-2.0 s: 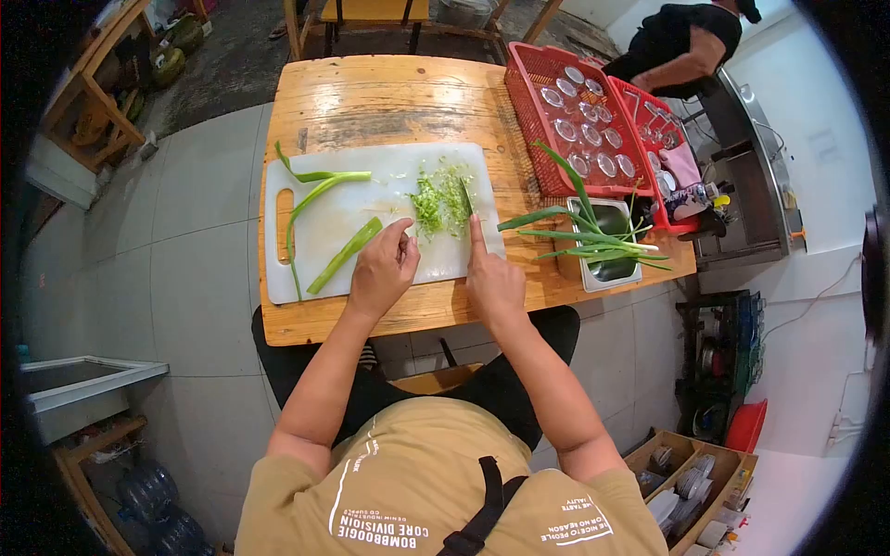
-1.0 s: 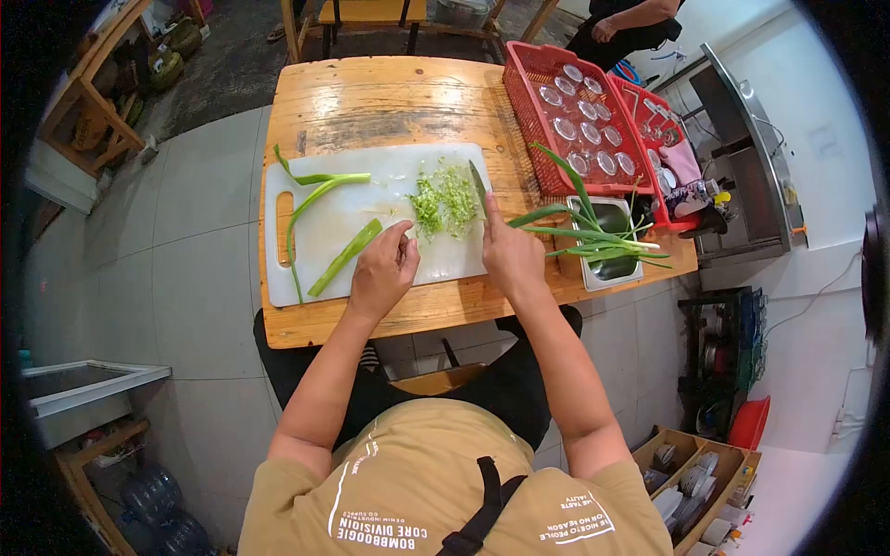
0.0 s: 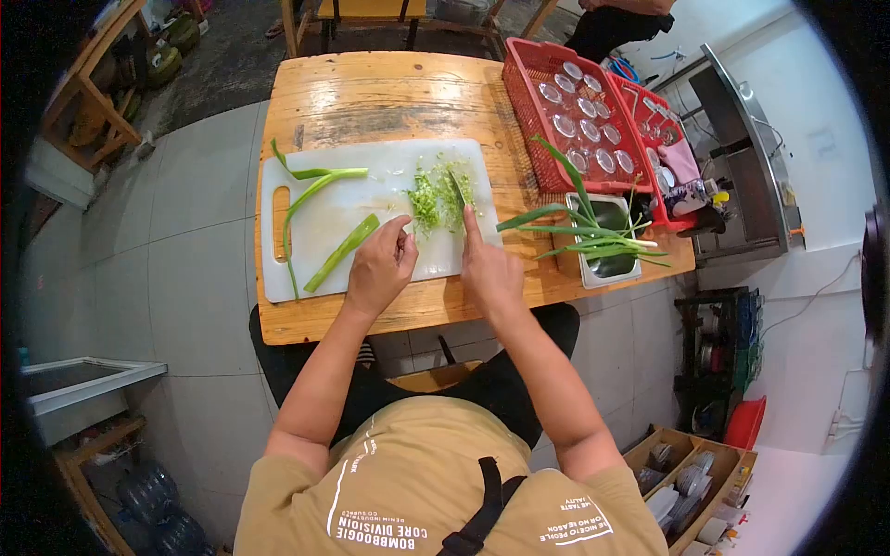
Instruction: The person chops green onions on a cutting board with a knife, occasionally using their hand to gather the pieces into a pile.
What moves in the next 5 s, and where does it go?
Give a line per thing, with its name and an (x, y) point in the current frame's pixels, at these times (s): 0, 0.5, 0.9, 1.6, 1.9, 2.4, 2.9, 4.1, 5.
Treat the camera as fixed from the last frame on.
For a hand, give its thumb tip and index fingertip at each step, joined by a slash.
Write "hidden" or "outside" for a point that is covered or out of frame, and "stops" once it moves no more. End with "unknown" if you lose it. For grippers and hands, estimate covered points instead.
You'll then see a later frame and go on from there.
small kitchen knife: (458, 193) (455, 202) (455, 193) (456, 195) (453, 201) (455, 167) (461, 191) (458, 202) (464, 198)
right hand: (473, 247)/(472, 203) (468, 255)/(467, 211) (469, 249)/(468, 203) (470, 255)/(469, 206) (467, 259)/(467, 211) (479, 202)/(475, 168) (478, 229)/(476, 200) (468, 262)/(477, 214) (478, 257)/(480, 205)

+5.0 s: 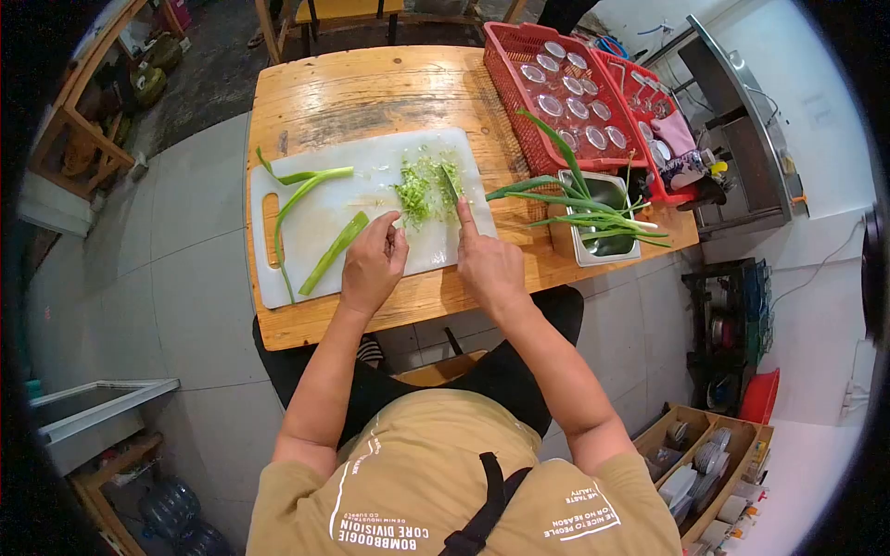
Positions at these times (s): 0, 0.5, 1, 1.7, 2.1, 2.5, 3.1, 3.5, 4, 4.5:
small kitchen knife: (451, 188) (454, 185) (445, 186) (432, 184) (422, 175) (421, 181) (430, 180) (437, 188) (425, 179) (435, 193)
right hand: (470, 246)/(467, 193) (473, 234)/(470, 192) (459, 236)/(460, 195) (448, 236)/(444, 191) (443, 229)/(436, 182) (446, 242)/(437, 192) (445, 233)/(445, 189) (455, 243)/(456, 195) (445, 231)/(439, 185) (456, 246)/(450, 202)

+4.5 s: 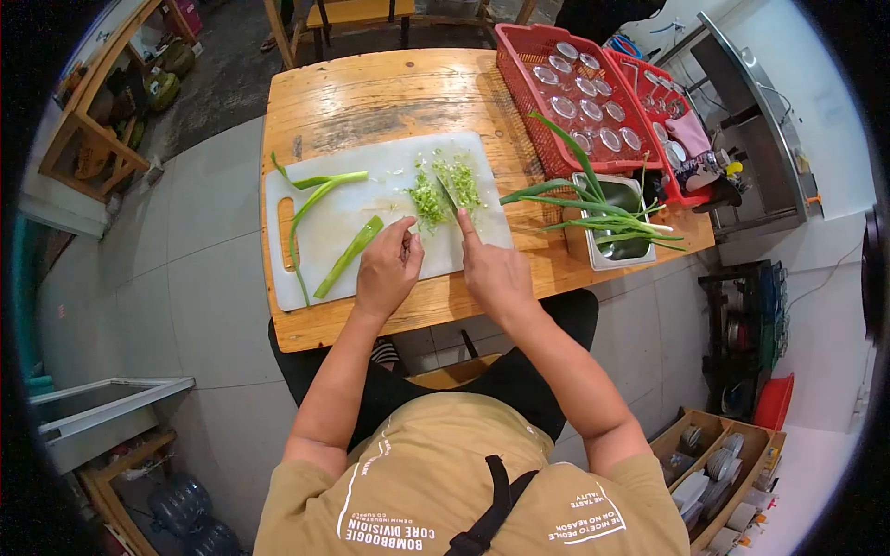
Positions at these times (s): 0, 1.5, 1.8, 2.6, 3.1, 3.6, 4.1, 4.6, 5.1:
left hand: (414, 235)/(411, 218) (416, 238)/(413, 221) (415, 237)/(411, 219) (417, 236)/(414, 219) (420, 236)/(416, 219) (420, 237)/(416, 219) (419, 236)/(415, 219) (421, 237)/(418, 220) (416, 172)/(409, 148)
right hand: (470, 251)/(464, 206) (464, 247)/(464, 205) (460, 257)/(462, 211) (460, 261)/(459, 211) (459, 275)/(457, 224) (468, 274)/(470, 225) (478, 256)/(473, 206) (464, 261)/(461, 213) (469, 250)/(462, 206)

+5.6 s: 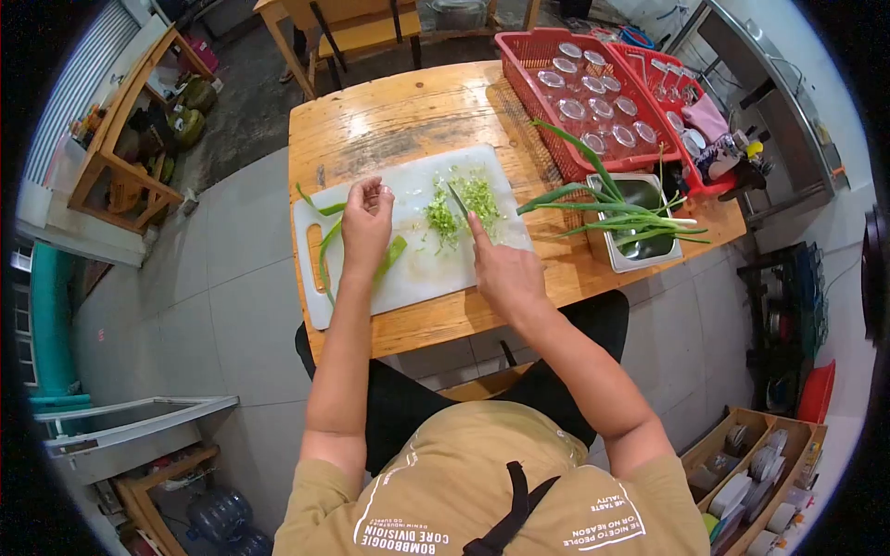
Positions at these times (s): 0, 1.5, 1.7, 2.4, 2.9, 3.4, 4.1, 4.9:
left hand: (387, 187)/(381, 178) (446, 258)/(437, 236) (449, 258)/(440, 235) (449, 257)/(442, 237) (447, 255)/(441, 236) (443, 247)/(439, 232) stops
right hand: (480, 252)/(473, 209) (494, 249)/(492, 208) (491, 258)/(490, 218) (489, 265)/(486, 218) (484, 285)/(478, 231) (482, 273)/(476, 228) (487, 264)/(480, 216) (490, 254)/(481, 211)

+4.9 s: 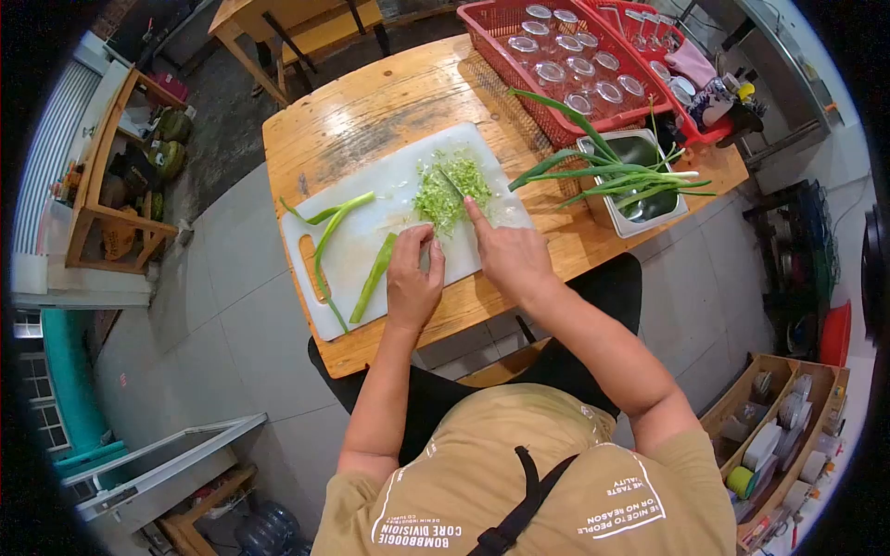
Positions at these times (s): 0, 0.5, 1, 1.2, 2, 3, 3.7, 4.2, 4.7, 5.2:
right hand: (487, 237)/(471, 193) (485, 232)/(470, 187) (491, 243)/(473, 195) (494, 255)/(478, 202) (487, 239)/(473, 191) (484, 254)/(470, 206) (470, 226)/(456, 183) (481, 244)/(462, 196) (475, 227)/(463, 183) (478, 239)/(466, 194)

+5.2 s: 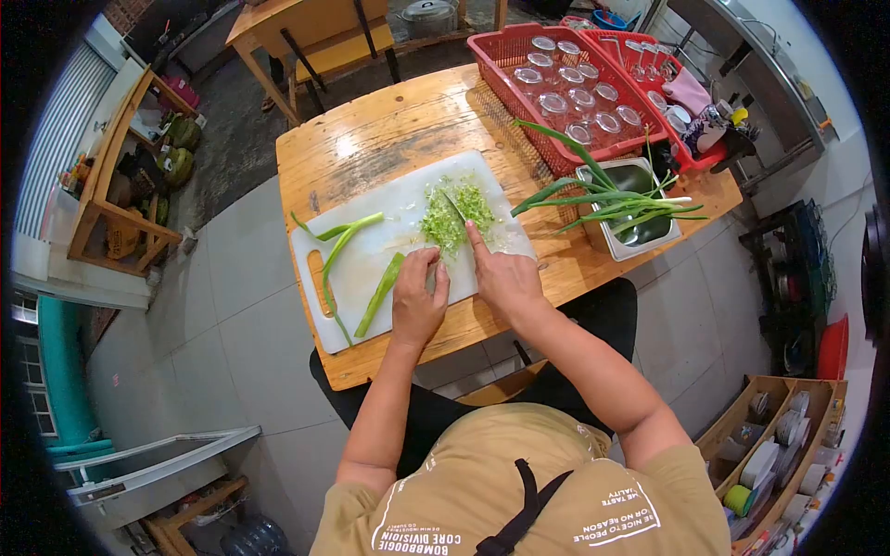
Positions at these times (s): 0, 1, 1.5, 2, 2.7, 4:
small kitchen knife: (456, 208) (454, 220) (457, 221) (452, 227) (461, 221) (455, 208)
right hand: (480, 261)/(471, 218) (478, 273)/(470, 228) (487, 279)/(475, 230) (482, 286)/(471, 241) (490, 276)/(478, 228) (481, 255)/(469, 212)

